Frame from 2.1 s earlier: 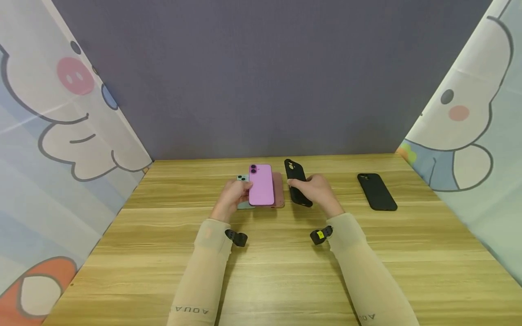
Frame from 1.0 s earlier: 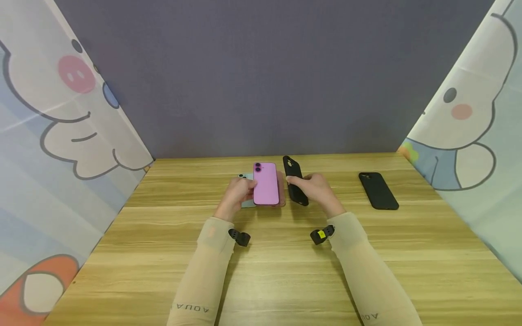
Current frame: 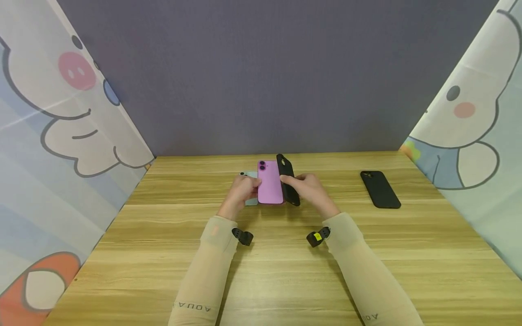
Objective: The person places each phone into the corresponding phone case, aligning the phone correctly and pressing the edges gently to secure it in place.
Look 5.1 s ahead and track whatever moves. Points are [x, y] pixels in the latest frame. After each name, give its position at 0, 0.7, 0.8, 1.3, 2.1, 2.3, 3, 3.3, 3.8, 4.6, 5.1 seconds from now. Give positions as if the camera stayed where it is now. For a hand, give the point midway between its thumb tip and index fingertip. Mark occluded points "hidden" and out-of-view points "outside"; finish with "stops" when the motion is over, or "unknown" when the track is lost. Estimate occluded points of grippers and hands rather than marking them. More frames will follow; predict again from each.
left hand: [261, 184] [264, 184] [264, 184] [267, 185] [269, 184] stops

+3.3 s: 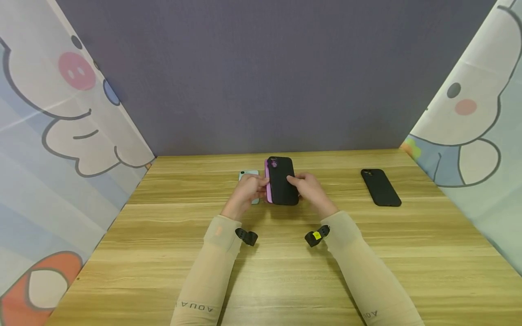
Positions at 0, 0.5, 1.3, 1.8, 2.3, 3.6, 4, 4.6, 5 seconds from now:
black phone case: [283, 181] [284, 181] [283, 180] [282, 180] [280, 180] [273, 174] [276, 177] stops
left hand: [269, 183] [270, 183] [269, 183] [272, 181] [271, 181] [263, 174] [266, 176] stops
right hand: [290, 178] [290, 182] [288, 180] [288, 180] [287, 181] [283, 196] [282, 188] [284, 180] [283, 177]

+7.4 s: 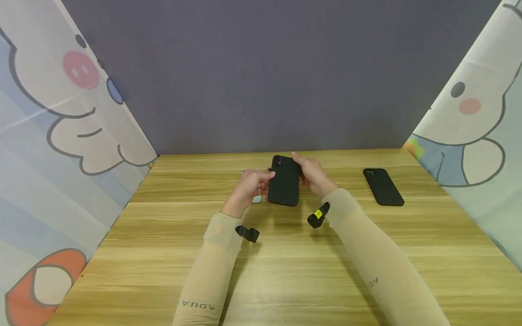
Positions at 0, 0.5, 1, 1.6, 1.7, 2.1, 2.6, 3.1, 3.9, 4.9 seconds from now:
black phone case: [284, 180] [277, 176] [277, 175] [270, 171] [270, 170] [272, 170] [273, 170] [273, 173] [271, 166] [272, 164]
left hand: [273, 178] [267, 174] [266, 173] [259, 170] [260, 170] [262, 170] [261, 167] [257, 165] [255, 162] [256, 160]
right hand: [291, 160] [283, 166] [282, 173] [276, 188] [275, 189] [278, 189] [284, 187] [287, 186] [289, 175] [284, 184]

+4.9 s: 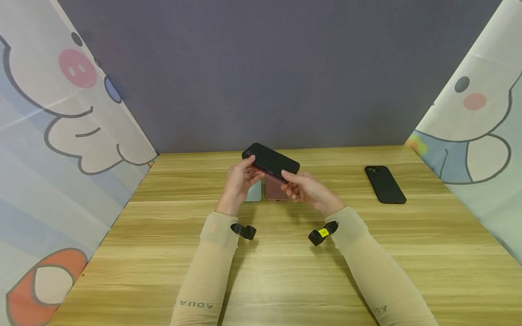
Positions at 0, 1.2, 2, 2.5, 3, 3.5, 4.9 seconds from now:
pink smartphone: [268, 172] [278, 170] [279, 170] [279, 169] [280, 170] [280, 170] hidden
right hand: [283, 182] [298, 173] [301, 170] stops

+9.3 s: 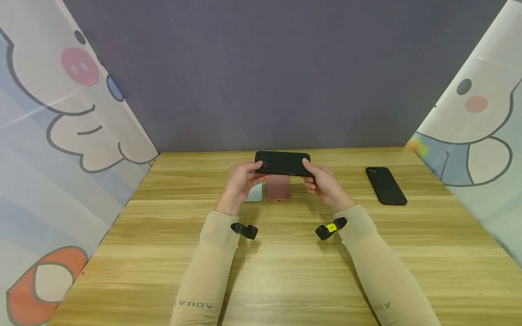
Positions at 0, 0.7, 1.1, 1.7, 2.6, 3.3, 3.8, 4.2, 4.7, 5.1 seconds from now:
black phone case: [283, 163] [283, 164] [283, 164] [284, 166] [287, 167] [282, 168] [281, 167] [280, 166] [285, 176] [286, 180]
left hand: [262, 163] [262, 163] [261, 163] [259, 161] [261, 159] [265, 161] [265, 162] [269, 166] [274, 172] [277, 173]
right hand: [304, 168] [302, 168] [303, 167] [303, 164] [307, 162] [301, 168] [299, 173] [297, 173] [292, 172] [293, 174]

